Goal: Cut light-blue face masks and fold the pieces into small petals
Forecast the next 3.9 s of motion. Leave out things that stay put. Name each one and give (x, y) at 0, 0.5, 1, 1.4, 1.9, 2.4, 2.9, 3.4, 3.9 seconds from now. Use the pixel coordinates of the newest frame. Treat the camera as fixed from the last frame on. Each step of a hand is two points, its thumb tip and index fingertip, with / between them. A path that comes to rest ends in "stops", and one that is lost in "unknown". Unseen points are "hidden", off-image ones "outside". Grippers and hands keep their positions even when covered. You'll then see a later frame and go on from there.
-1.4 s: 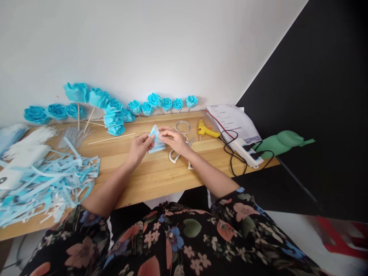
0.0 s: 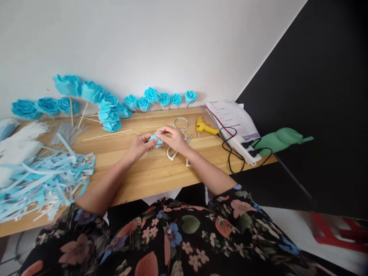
light-blue mask piece: (154, 138) (154, 137) (153, 136) (154, 135) (149, 133) (151, 134) (150, 133) (152, 134) (161, 144)
left hand: (160, 141)/(154, 145) (157, 137)/(154, 144) (157, 136)/(152, 143) (157, 135)/(153, 142) (154, 134)/(151, 138) (154, 133)/(150, 138) (151, 132)/(149, 137) (154, 135)/(152, 139) (164, 144)/(159, 148)
right hand: (156, 135)/(155, 135) (159, 134)/(151, 136) (162, 126)/(157, 134) (157, 134)/(161, 137) (176, 114)/(174, 120) (189, 135)/(188, 137) (185, 137)/(184, 139) (188, 136)/(186, 137) (169, 140)/(165, 140)

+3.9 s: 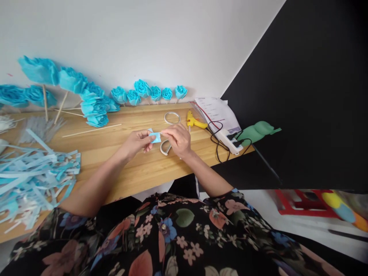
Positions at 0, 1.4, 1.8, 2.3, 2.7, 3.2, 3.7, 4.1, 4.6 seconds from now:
light-blue mask piece: (155, 137) (154, 138) (155, 138) (151, 135) (155, 137) (153, 128) (157, 134) stops
right hand: (164, 133)/(159, 134) (159, 134)/(156, 135) (159, 135)/(155, 135) (156, 136)/(151, 136) (164, 130)/(153, 122) (158, 130)/(156, 116) (157, 136)/(156, 123) (183, 127)/(181, 124) (178, 130)/(177, 132)

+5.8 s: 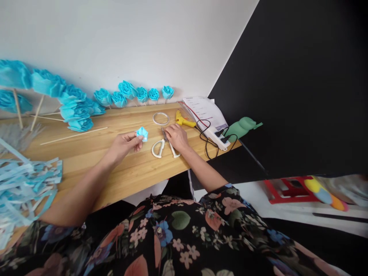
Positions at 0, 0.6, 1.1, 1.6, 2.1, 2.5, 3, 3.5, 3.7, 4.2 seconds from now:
light-blue mask piece: (142, 134) (142, 134) (143, 135) (143, 135) (144, 137) (144, 137) (140, 135) (137, 129) stops
left hand: (145, 138)/(141, 145) (146, 138)/(141, 145) (146, 138)/(141, 146) (146, 139)/(141, 146) (147, 139)/(142, 148) (147, 140)/(142, 149) (144, 135)/(140, 144) (140, 131)/(135, 141) (139, 131)/(135, 136) (139, 132)/(135, 137)
right hand: (166, 132)/(164, 132) (167, 133)/(162, 133) (168, 130)/(165, 124) (157, 133)/(154, 134) (152, 135)/(147, 136) (151, 137)/(147, 138) (150, 138)/(142, 134) (138, 129)/(133, 119) (137, 126)/(134, 115) (137, 129)/(134, 118)

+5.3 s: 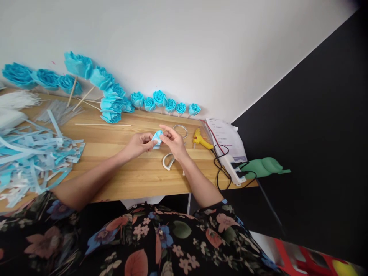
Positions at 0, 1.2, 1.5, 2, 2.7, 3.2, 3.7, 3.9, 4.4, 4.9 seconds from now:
left hand: (159, 143)/(152, 146) (158, 137)/(152, 141) (156, 134)/(151, 141) (158, 139)/(152, 145) (157, 139)/(152, 145) (157, 138)/(152, 143) (158, 140)/(153, 145) (157, 139)/(151, 144) (156, 138)/(151, 143) (150, 127)/(151, 133)

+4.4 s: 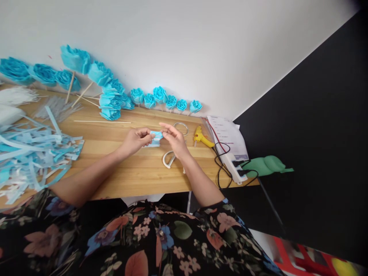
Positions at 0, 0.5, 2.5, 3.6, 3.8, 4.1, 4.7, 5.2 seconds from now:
light-blue mask piece: (156, 136) (157, 132) (138, 118) stops
light-blue mask piece: hidden (150, 141) (150, 141) (154, 139) (154, 139) (155, 133) (155, 131) (149, 128)
wooden skewer: (102, 122) (102, 122) (99, 137) (96, 132) stops
left hand: (156, 136)/(151, 140) (149, 124)/(151, 130) (109, 140)/(112, 142) (145, 137)/(145, 138) (145, 134)/(144, 137) (147, 132)/(144, 134) (143, 123)/(152, 145) (149, 133)/(152, 134)
right hand: (162, 132)/(159, 124) (163, 131)/(162, 124) (190, 119)/(190, 116) (161, 132)/(157, 129) (159, 127)/(155, 125) (160, 130)/(155, 128) (164, 131)/(162, 130) (156, 135)/(154, 135)

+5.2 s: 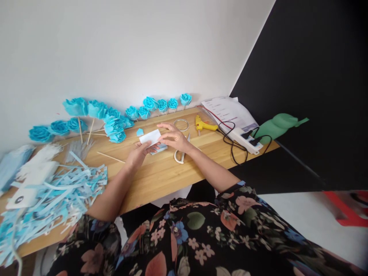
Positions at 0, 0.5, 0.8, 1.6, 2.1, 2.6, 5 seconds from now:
light-blue mask piece: (150, 138) (151, 140) (152, 139) (154, 141) (154, 138) (154, 137) (143, 191)
left hand: (153, 141)/(156, 141) (156, 143)/(158, 143) (154, 141)/(156, 135) (157, 143)/(154, 134) (156, 143)/(150, 131) (154, 142)/(149, 131) (144, 188)/(146, 184)
right hand: (160, 141)/(158, 141) (162, 138)/(160, 137) (162, 138)/(160, 137) (161, 140)/(156, 132) stops

